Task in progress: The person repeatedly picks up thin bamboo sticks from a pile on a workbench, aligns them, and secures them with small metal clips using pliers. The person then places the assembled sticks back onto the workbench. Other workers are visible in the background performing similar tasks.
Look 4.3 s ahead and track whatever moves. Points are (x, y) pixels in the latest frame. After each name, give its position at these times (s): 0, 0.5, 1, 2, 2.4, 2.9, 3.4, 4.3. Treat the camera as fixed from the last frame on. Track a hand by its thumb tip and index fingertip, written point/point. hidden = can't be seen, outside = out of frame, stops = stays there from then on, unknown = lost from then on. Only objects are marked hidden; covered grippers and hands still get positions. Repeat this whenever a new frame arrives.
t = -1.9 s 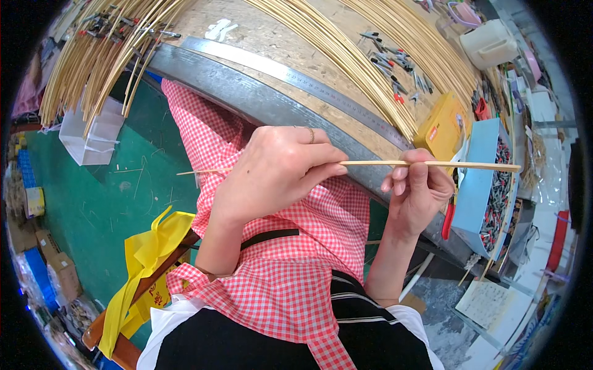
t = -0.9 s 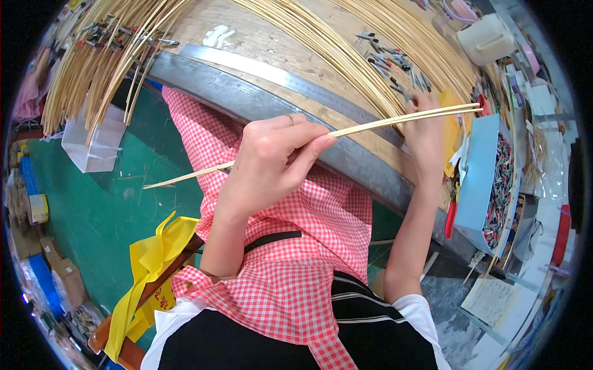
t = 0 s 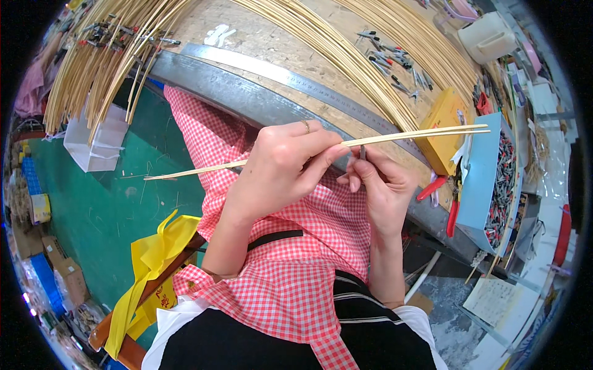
bundle of thin bamboo sticks: (326, 147) (329, 155) (337, 139) (149, 33) (160, 20) stops
red-tipped metal clip: (362, 154) (364, 168) (470, 187) outside hidden hidden hidden hidden
silver metal clip: (236, 169) (237, 169) (337, 157) (159, 41) stops
left hand: (338, 147)/(336, 143) (342, 159)/(342, 155) (221, 95)/(229, 78) (95, 68)/(96, 60) (100, 66)/(103, 53) (127, 84)/(133, 65) (193, 92)/(204, 73) (236, 94)/(249, 79)
right hand: (356, 161)/(353, 146) (377, 166)/(381, 138) (492, 178)/(484, 172) (488, 169)/(484, 155) (474, 158)/(468, 146) (437, 71)/(437, 68) (451, 65)/(451, 61) (512, 111)/(513, 106)

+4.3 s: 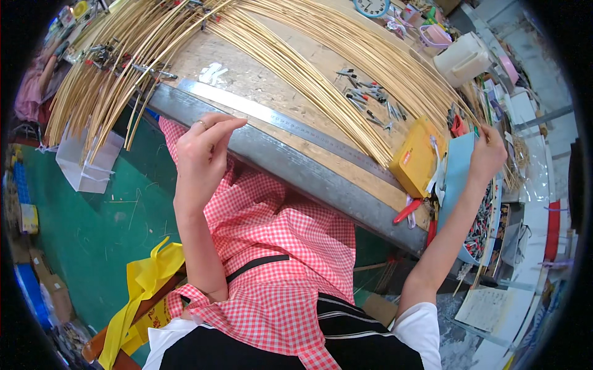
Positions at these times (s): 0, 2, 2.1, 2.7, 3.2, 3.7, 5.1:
bundle of thin bamboo sticks: (417, 57) (218, 116) (219, 116) (220, 129) (227, 127) (231, 126) (243, 125)
left hand: (228, 132)/(241, 119) (219, 121)/(232, 116) (220, 121)/(232, 116) (215, 126)/(226, 120) (228, 128)/(237, 125) (233, 127)/(241, 125) (249, 128)/(257, 124)
right hand: (483, 129)/(484, 125) (327, 204)/(327, 196) (324, 204)/(324, 195) (338, 176)/(337, 170) (355, 133)/(354, 132) (355, 135)/(354, 131) (360, 203)/(360, 210)

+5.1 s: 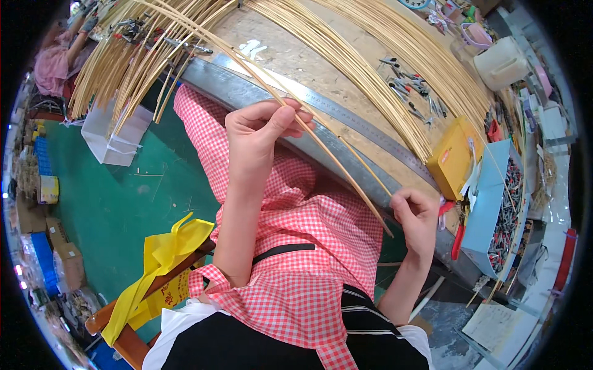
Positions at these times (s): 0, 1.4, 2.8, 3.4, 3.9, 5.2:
bundle of thin bamboo sticks: (283, 104) (415, 144) (438, 128) (461, 127) (431, 93) (440, 68)
left hand: (289, 106)/(298, 104) (379, 178)/(386, 160) (384, 164)/(397, 150) (385, 161)/(394, 150) (350, 138)/(356, 133) (348, 136)/(356, 140)
right hand: (395, 198)/(394, 205) (402, 159)/(403, 151) (422, 137)/(421, 130) (411, 144)/(419, 142) (410, 116)/(401, 121) (377, 167)/(385, 152)

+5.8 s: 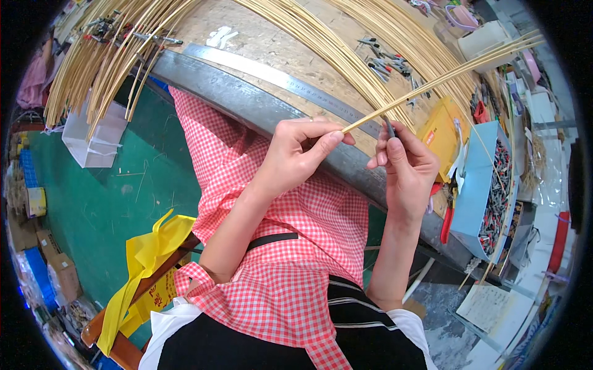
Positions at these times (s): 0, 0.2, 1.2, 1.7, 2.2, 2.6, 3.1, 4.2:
bundle of thin bamboo sticks: (445, 78) (446, 84) (447, 88) (447, 138) (389, 148) (369, 156) (353, 149) (351, 149)
black-tipped metal clip: (389, 129) (389, 130) (381, 131) (371, 164) (290, 170) (223, 177) (214, 154) (202, 172)
left hand: (340, 136)/(346, 138) (343, 139)/(348, 140) (341, 137)/(346, 139) (330, 152)/(334, 156) (332, 166)/(351, 143) (326, 163)/(335, 149) (307, 151)/(312, 140) (325, 154)/(328, 146)
right hand: (390, 139)/(386, 121) (391, 139)/(388, 121) (382, 142)/(380, 124) (444, 141)/(441, 126) (305, 165)/(302, 161) (319, 174)/(313, 167) (429, 164)/(420, 150) (400, 127)/(396, 117)

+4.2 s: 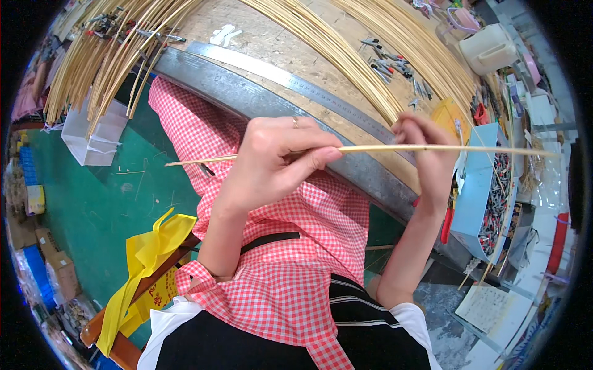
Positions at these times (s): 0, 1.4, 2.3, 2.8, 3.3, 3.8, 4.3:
bundle of thin bamboo sticks: (357, 149) (344, 129) (346, 136) (350, 149) (352, 155) (358, 161) (351, 157)
silver metal clip: hidden (360, 143) (356, 154) (358, 155) (360, 170) (353, 175) (365, 173)
left hand: (331, 153)/(334, 145) (323, 135)/(327, 126) (334, 142)/(336, 132) (342, 153)/(346, 144) (340, 158)/(346, 151) (315, 130)/(327, 125) (316, 140)/(325, 135)
right hand: (404, 128)/(399, 118) (366, 145)/(354, 126) (352, 164)/(348, 148) (355, 163)/(351, 152) (388, 160)/(392, 135) (395, 161)/(383, 153) (411, 166)/(395, 157)

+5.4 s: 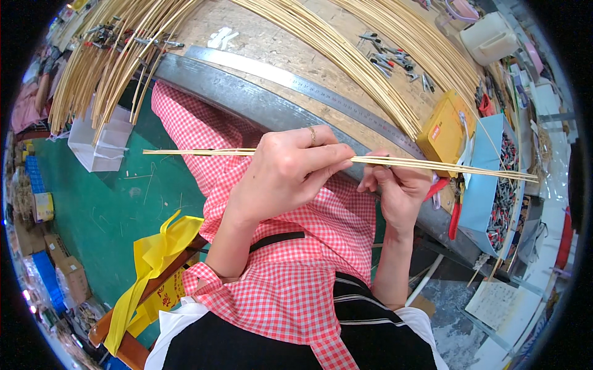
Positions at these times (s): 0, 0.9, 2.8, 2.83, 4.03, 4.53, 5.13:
bundle of thin bamboo sticks: (350, 158) (357, 166) (363, 180) (363, 179) (319, 128) (309, 119) (315, 126)
black-tipped metal clip: (206, 151) (209, 158) (199, 183) (198, 183) (170, 187) (163, 192) (160, 193)
silver metal clip: (386, 165) (362, 170) hidden hidden hidden hidden (215, 172)
red-tipped metal clip: hidden hidden hidden hidden hidden (397, 61) (364, 143)
left hand: (341, 163)/(348, 151) (345, 169)/(354, 158) (346, 181)/(354, 172) (347, 181)/(354, 172) (309, 132)/(312, 129) (302, 125)/(303, 120) (309, 127)/(314, 123)
right hand: (370, 168)/(366, 155) (351, 174)/(349, 157) (398, 180)/(401, 169) (398, 180)/(401, 169) (397, 86)/(394, 78) (396, 72)/(398, 68) (368, 151)/(358, 129)

